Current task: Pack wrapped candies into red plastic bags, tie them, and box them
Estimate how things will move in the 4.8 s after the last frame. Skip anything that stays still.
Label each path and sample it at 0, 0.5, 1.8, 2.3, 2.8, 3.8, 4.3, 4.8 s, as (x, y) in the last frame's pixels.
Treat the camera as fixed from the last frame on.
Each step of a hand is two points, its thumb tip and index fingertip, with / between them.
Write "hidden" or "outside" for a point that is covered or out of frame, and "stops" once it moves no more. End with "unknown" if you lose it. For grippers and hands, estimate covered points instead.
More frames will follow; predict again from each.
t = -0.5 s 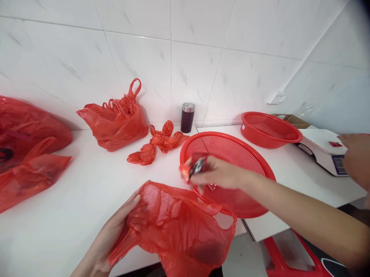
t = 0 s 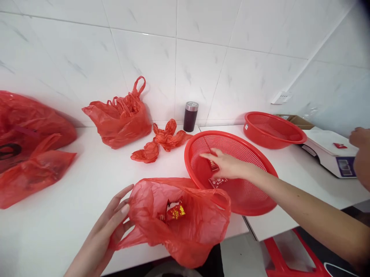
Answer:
red plastic bag: (178, 219) (177, 220) (143, 238) hidden hidden (103, 258) (125, 225) (136, 212)
handful of wrapped candies: (173, 211) (174, 212) (163, 225) (141, 249) hidden hidden hidden hidden
red and white candy packet: (218, 180) (218, 171) (150, 237) hidden hidden hidden hidden hidden
left hand: (134, 203)/(134, 186) (120, 227)/(121, 230) (66, 240)/(73, 223) unknown
right hand: (213, 181)/(200, 159) (213, 170)/(209, 164) (199, 228)/(193, 209) (215, 153)/(214, 150) (61, 180)/(50, 164) (115, 214)/(118, 219) (156, 197)/(164, 195) (173, 197)/(167, 193)

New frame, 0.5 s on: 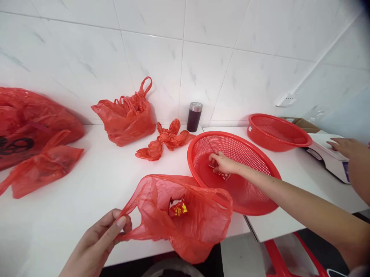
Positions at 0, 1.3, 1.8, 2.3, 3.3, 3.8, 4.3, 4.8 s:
red plastic bag: (180, 215) (148, 229) (104, 271) hidden (114, 243) (131, 218) (140, 207) (141, 203)
handful of wrapped candies: (178, 207) (169, 216) (155, 233) hidden hidden hidden hidden hidden
red and white candy packet: (220, 171) (155, 229) hidden hidden hidden hidden hidden hidden
left hand: (126, 219)/(126, 223) (77, 228)/(82, 214) unknown
right hand: (215, 170)/(211, 164) (202, 224)/(196, 206) (221, 148)/(219, 145) (87, 165)/(80, 150) (124, 204)/(126, 210) (159, 193)/(168, 191) (175, 194)/(170, 190) (169, 192)/(173, 191)

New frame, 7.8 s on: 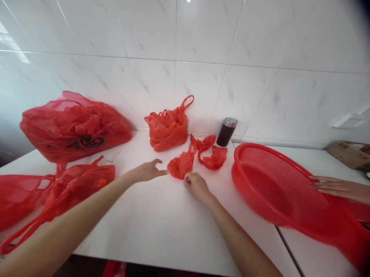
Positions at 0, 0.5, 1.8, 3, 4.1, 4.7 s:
red plastic bag: (181, 165) (186, 157) (189, 203) (207, 191) (218, 215) (219, 252)
red plastic colander basket: (350, 231) (350, 231) (350, 231) (350, 231) (350, 231) (348, 218)
left hand: (168, 170)/(164, 164) (185, 172)/(179, 161) unknown
right hand: (187, 183)/(185, 182) (192, 170)/(194, 165) (220, 222)/(215, 237) (209, 219)/(213, 228) (276, 222)/(263, 203) (274, 186)/(272, 173)

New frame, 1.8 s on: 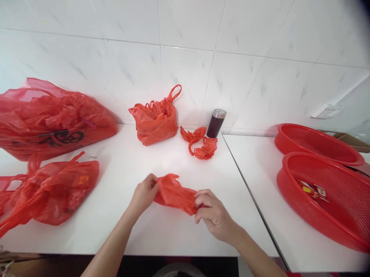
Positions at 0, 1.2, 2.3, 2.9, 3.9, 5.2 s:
red plastic bag: (175, 194) (195, 182) (204, 204) (204, 238) (192, 228) hidden
red plastic colander basket: (328, 199) (328, 199) (328, 199) (323, 199) (282, 193) (282, 193)
handful of wrapped candies: (312, 190) (312, 190) (312, 190) (312, 190) (265, 175) hidden
right hand: (205, 209)/(200, 224) (195, 208)/(199, 215) (255, 205)/(245, 189) (256, 173)/(254, 161) (238, 173)/(236, 166) (254, 197)/(251, 193)

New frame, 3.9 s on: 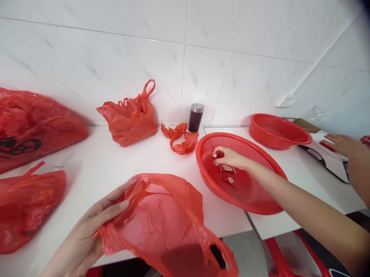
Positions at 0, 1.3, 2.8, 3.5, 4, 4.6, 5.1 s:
red plastic bag: (165, 223) hidden (130, 197) (130, 202) (141, 194) (133, 206) (139, 203)
right hand: (215, 163)/(213, 157) (230, 183)/(228, 180) (187, 123)/(186, 121) (140, 161)/(141, 162) (138, 168)/(131, 161) (159, 158)/(164, 166) (149, 175)/(148, 177)

